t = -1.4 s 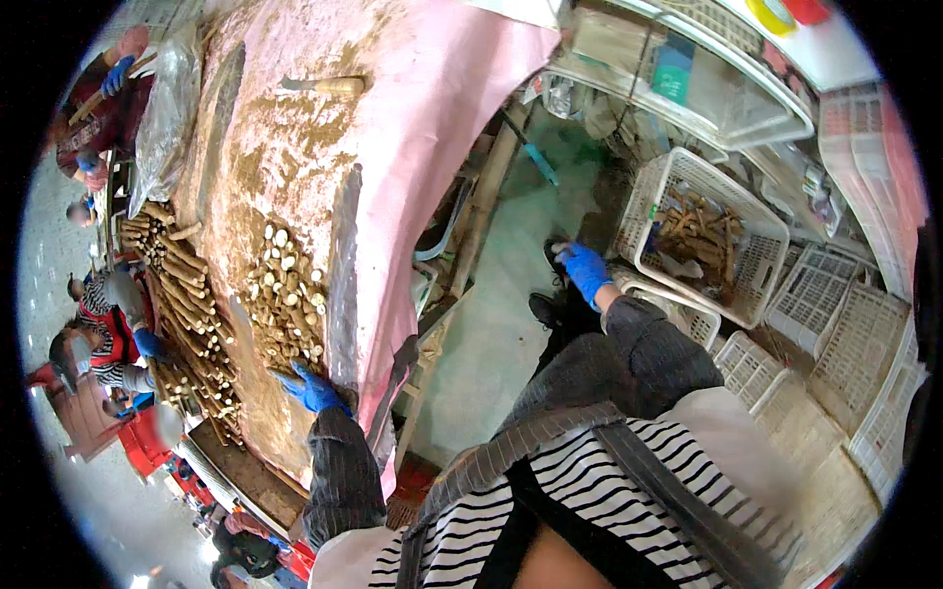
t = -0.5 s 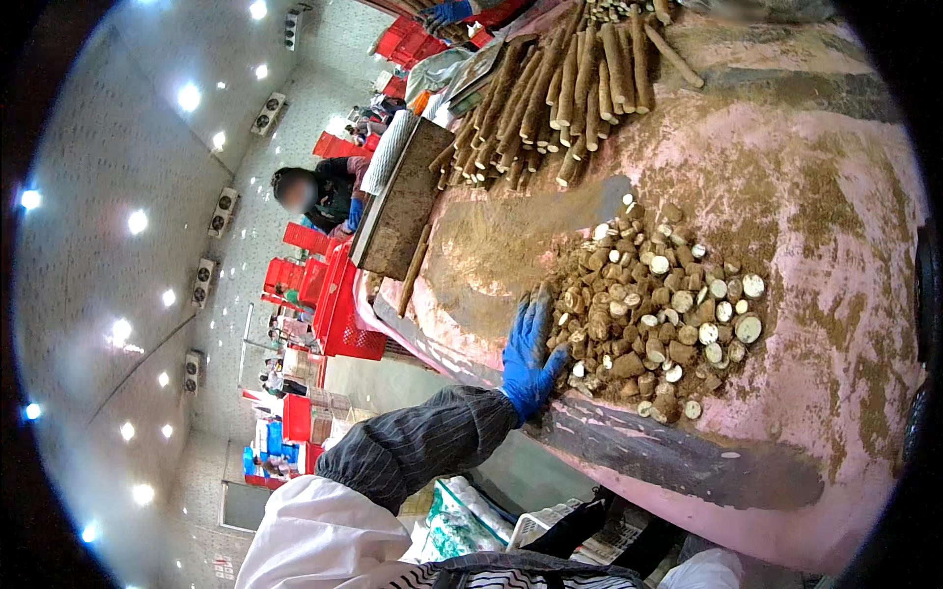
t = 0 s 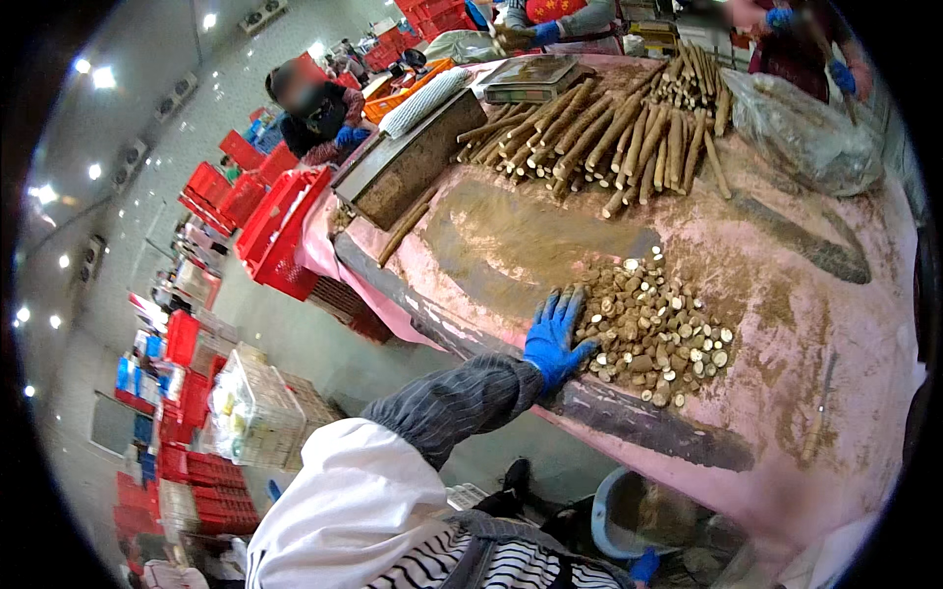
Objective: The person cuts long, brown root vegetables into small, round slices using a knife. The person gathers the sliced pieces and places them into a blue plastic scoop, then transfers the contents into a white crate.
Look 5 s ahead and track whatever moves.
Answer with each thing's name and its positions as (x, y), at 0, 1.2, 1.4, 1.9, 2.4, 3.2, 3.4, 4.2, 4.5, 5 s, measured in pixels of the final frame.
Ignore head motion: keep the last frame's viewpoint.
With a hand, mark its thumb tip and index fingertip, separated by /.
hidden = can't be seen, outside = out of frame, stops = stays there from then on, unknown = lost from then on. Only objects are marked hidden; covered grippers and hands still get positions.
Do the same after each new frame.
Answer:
blue plastic scoop: (642, 515) (463, 284) (430, 280) (497, 273) (518, 279) (541, 288) (544, 294) (539, 290) stops
pile of round root slices: (651, 330) (651, 330) (651, 330) (651, 330) (643, 322) (578, 296) (573, 298) (579, 307) (574, 294) (545, 273)
left hand: (594, 340)/(576, 290) (407, 324)/(417, 321) (367, 302)/(383, 298) (441, 254)/(446, 263) (471, 269)/(472, 273) (493, 285)/(497, 290) (496, 291)/(497, 307) (492, 295)/(491, 305) (490, 292)/(495, 289) (494, 293)/(496, 304)
right hand: (680, 522)/(685, 517) (497, 355)/(500, 344) (527, 339)/(542, 319) (760, 400)/(773, 387) (725, 318)/(737, 303) (568, 272)/(586, 243) (639, 224)/(641, 211) (696, 385)/(731, 371) (636, 327)/(668, 311) (571, 298)/(602, 257)

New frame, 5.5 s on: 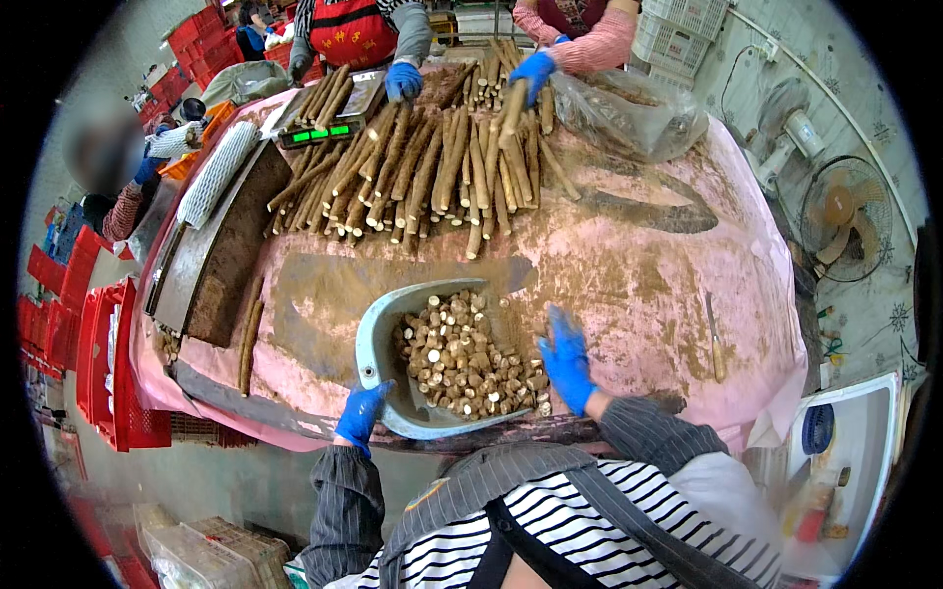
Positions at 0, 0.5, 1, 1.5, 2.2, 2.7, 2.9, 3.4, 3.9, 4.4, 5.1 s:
blue plastic scoop: (438, 359) (437, 358) (436, 359) (439, 358) (419, 382) (374, 546) (404, 582) outside outside outside (515, 531)
pile of round root slices: (464, 358) (453, 357) (457, 356) (462, 356) (453, 336) (396, 445) (398, 491) (505, 583) outside outside outside
left hand: (390, 385)/(390, 387) (388, 382)/(390, 381) (388, 388)/(386, 382) (394, 380)/(395, 384) (395, 418)/(396, 403) (405, 565)/(392, 549) outside/(442, 579) outside outside outside (529, 547)/(529, 545)
right hand: (536, 346)/(549, 311) (495, 361)/(509, 311) (535, 383)/(529, 361) (516, 326)/(523, 284) (497, 242)/(484, 219) (507, 314)/(489, 264) (500, 303)/(479, 268) (493, 251)/(490, 227) (492, 248)/(493, 221) (496, 282)/(488, 258) (497, 300)/(490, 249)

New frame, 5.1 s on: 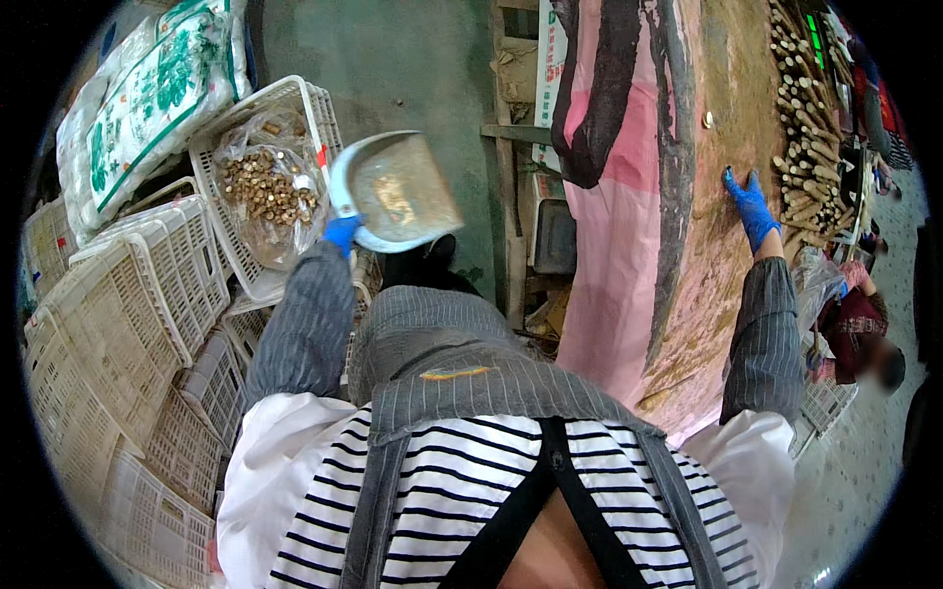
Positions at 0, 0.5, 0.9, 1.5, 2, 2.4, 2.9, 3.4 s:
blue plastic scoop: (395, 191) (551, 225) (560, 253) (570, 251) (570, 251) (570, 251) hidden hidden
left hand: (365, 215)/(362, 213) (555, 226)/(564, 223) (551, 247)/(553, 250) (397, 163)/(391, 165) (401, 104)/(398, 106) (404, 112)/(399, 111) (255, 230)/(252, 227) (256, 70)/(259, 71)
right hand: (724, 172)/(750, 170) (734, 184)/(754, 177) (741, 201)/(759, 186) (745, 214)/(755, 192) (734, 201)/(753, 180) (732, 209)/(756, 185) (700, 206)/(737, 190) (687, 191)/(733, 186)

